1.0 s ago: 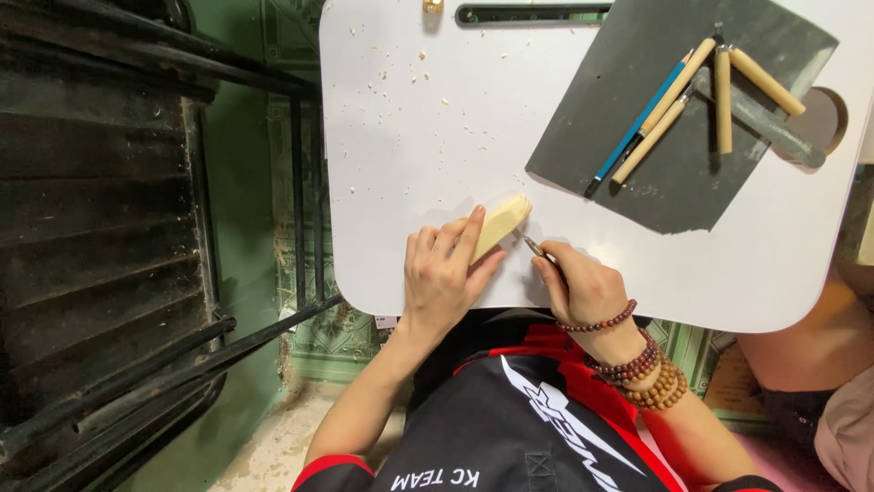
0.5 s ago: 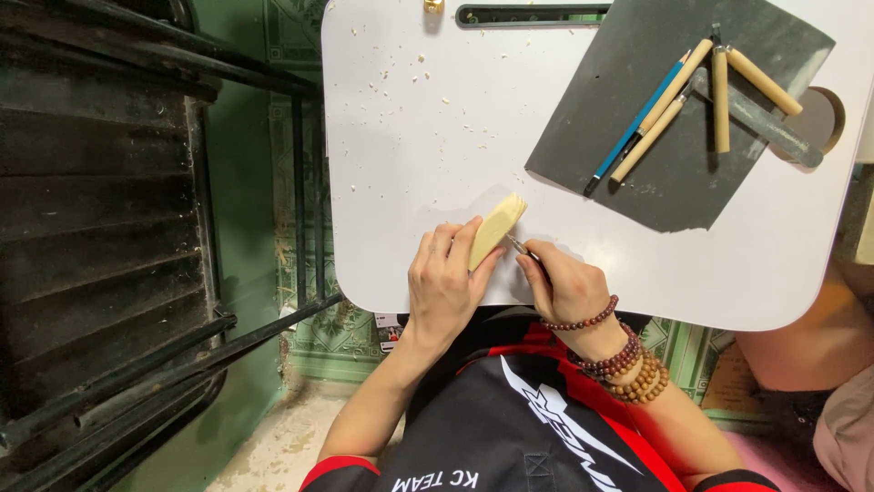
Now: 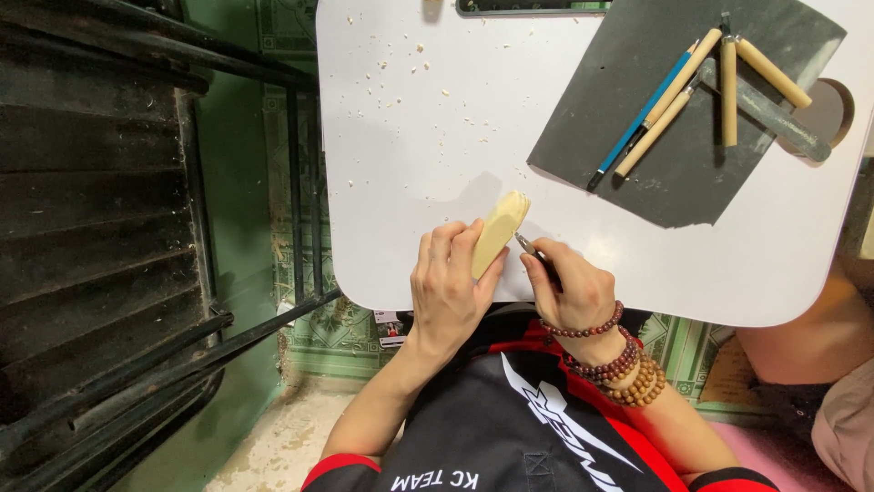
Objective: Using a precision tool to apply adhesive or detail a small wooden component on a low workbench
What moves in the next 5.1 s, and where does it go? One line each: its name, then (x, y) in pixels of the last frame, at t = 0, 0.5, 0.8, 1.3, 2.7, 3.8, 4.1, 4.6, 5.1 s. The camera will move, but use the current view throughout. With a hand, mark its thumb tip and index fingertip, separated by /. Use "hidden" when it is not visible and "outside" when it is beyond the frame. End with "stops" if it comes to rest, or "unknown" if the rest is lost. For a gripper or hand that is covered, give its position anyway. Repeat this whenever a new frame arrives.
pale wooden block: (497, 234) (514, 233) (506, 238) (512, 236) (490, 207) stops
dark-handled metal carving knife: (539, 257) (550, 260) (568, 244) (557, 253) (558, 219) (527, 221) stops
left hand: (503, 251)/(481, 226) (512, 254)/(505, 205) (511, 256)/(498, 208) (507, 254)/(499, 210) (497, 221)/(477, 188) stops
right hand: (525, 257)/(526, 249) (536, 252)/(528, 254) (551, 234)/(545, 232) (534, 244)/(534, 256) (549, 218)/(549, 210) (527, 223)/(520, 218) stops

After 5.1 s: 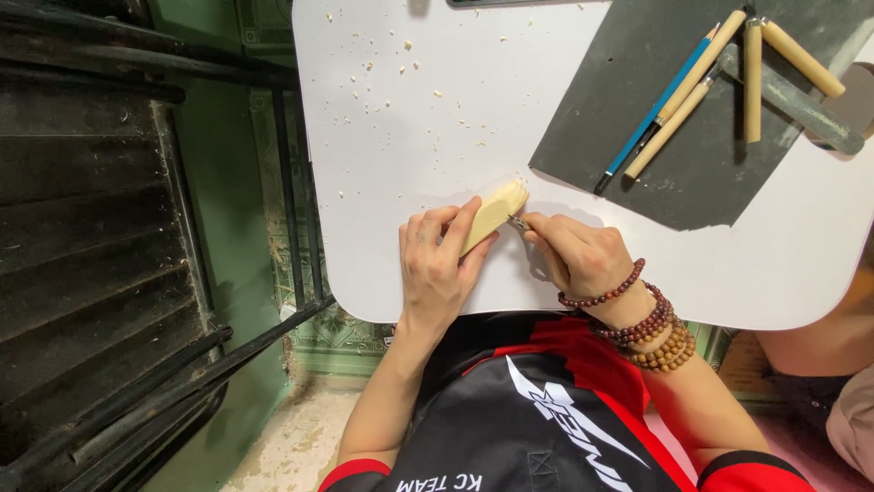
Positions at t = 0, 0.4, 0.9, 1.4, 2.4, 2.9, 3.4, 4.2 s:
pale wooden block: (490, 219) (508, 235) (511, 226) (510, 222) stops
dark-handled metal carving knife: (531, 230) (571, 223) (561, 212) (549, 208) (537, 198) stops
left hand: (494, 236)/(477, 201) (532, 274)/(502, 223) (567, 289)/(562, 272) (578, 274)/(571, 273) (574, 272)/(573, 270) (571, 262)/(555, 275) (572, 264)/(556, 275) (572, 275)/(567, 274)
right hand: (532, 233)/(523, 227) (560, 224)/(553, 213) (564, 216)/(562, 209) (558, 208)/(562, 208) (545, 193)/(550, 196) (552, 192)/(569, 207) (556, 193)/(572, 209) (547, 192)/(560, 204)

